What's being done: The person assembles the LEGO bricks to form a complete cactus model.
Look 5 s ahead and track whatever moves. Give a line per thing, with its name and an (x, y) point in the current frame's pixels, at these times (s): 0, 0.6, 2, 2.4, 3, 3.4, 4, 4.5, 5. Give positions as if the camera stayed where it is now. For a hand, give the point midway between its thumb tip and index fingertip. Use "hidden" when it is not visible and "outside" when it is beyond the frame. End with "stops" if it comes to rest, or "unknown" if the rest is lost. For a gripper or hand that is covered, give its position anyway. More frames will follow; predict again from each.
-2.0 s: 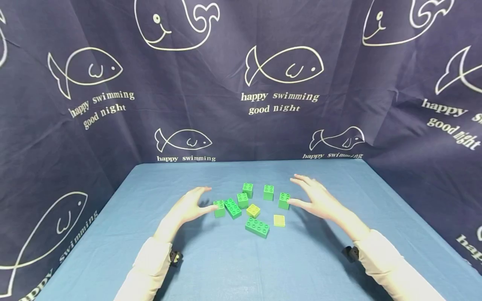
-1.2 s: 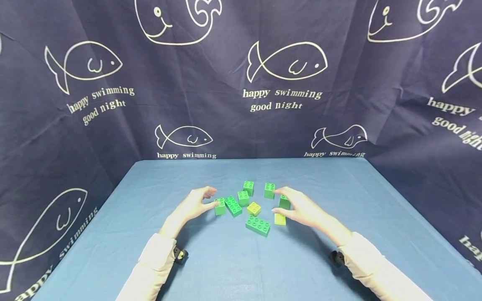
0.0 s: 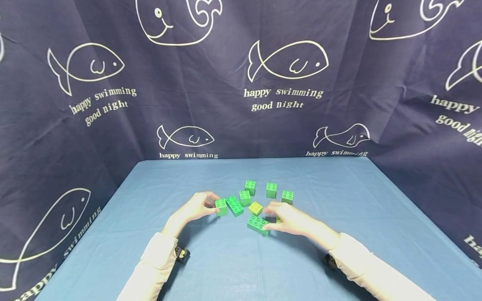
green square brick: (221, 207) (221, 208) (223, 211) (224, 212) (231, 212) (235, 211) (245, 213) (251, 215) (254, 218)
long green brick: (259, 226) (261, 223) (265, 217) (269, 208) (274, 200) (277, 198) (283, 201) (286, 200) (288, 203)
left hand: (223, 207) (223, 207) (225, 211) (227, 213) (232, 212) (237, 211) (247, 212) (253, 215) (255, 218)
right hand: (267, 223) (269, 225) (270, 217) (274, 208) (280, 201) (284, 199) (290, 202) (292, 202) (294, 204)

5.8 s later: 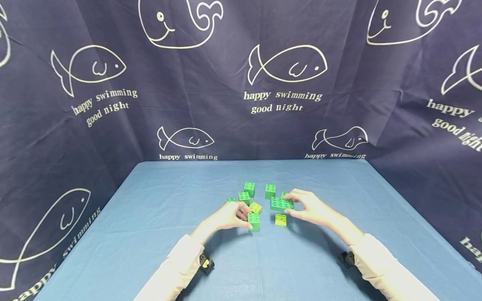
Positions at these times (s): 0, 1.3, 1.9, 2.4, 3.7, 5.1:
long green brick: (282, 204) (267, 209) (262, 213) stops
right hand: (289, 207) (273, 210) (268, 213) (265, 215) stops

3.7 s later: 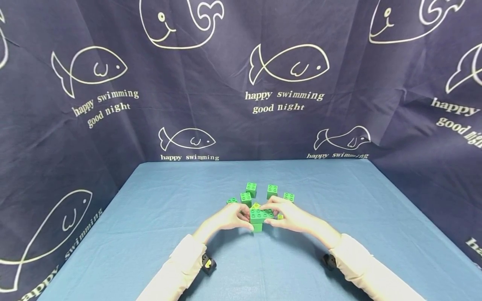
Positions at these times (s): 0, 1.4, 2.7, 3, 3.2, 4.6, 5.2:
left hand: (256, 225) (257, 225) (258, 210) stops

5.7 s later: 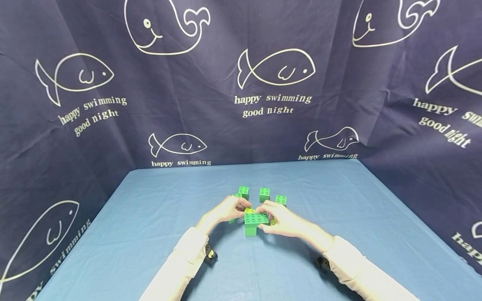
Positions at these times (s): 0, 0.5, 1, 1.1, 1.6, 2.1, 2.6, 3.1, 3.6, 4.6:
yellow-green square brick: (249, 211) (249, 208) (249, 207) (248, 207) (245, 203) (245, 201) (245, 202) (246, 206) (246, 207) (247, 209)
left hand: (253, 212) (253, 207) (253, 208) (253, 208) (249, 202) (249, 199) (249, 200) (250, 205) (250, 207) (252, 210)

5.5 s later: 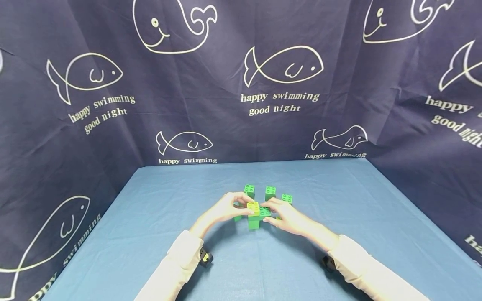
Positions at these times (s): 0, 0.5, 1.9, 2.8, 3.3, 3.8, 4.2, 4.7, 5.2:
long green brick: (237, 218) (237, 218) (237, 218) (237, 218) (237, 218) (237, 218) (237, 218) (231, 210) (229, 210)
left hand: (258, 209) (258, 209) (258, 210) (254, 209) (244, 202) (244, 202) (242, 206) (239, 206) (238, 211)

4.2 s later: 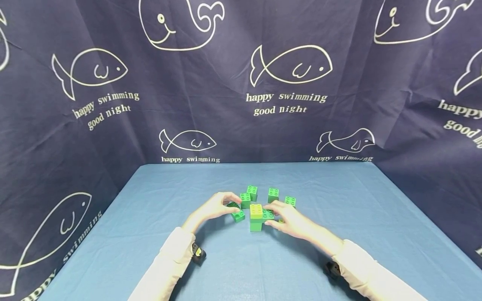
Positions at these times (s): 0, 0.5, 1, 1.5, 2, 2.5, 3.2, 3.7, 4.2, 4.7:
long green brick: (236, 212) (236, 215) (235, 215) (234, 217) (234, 217) (234, 217) (235, 216) (234, 210) (233, 203) (235, 200)
left hand: (245, 207) (242, 207) (240, 212) (239, 214) (238, 216) (238, 217) (239, 215) (239, 210) (239, 204) (241, 199)

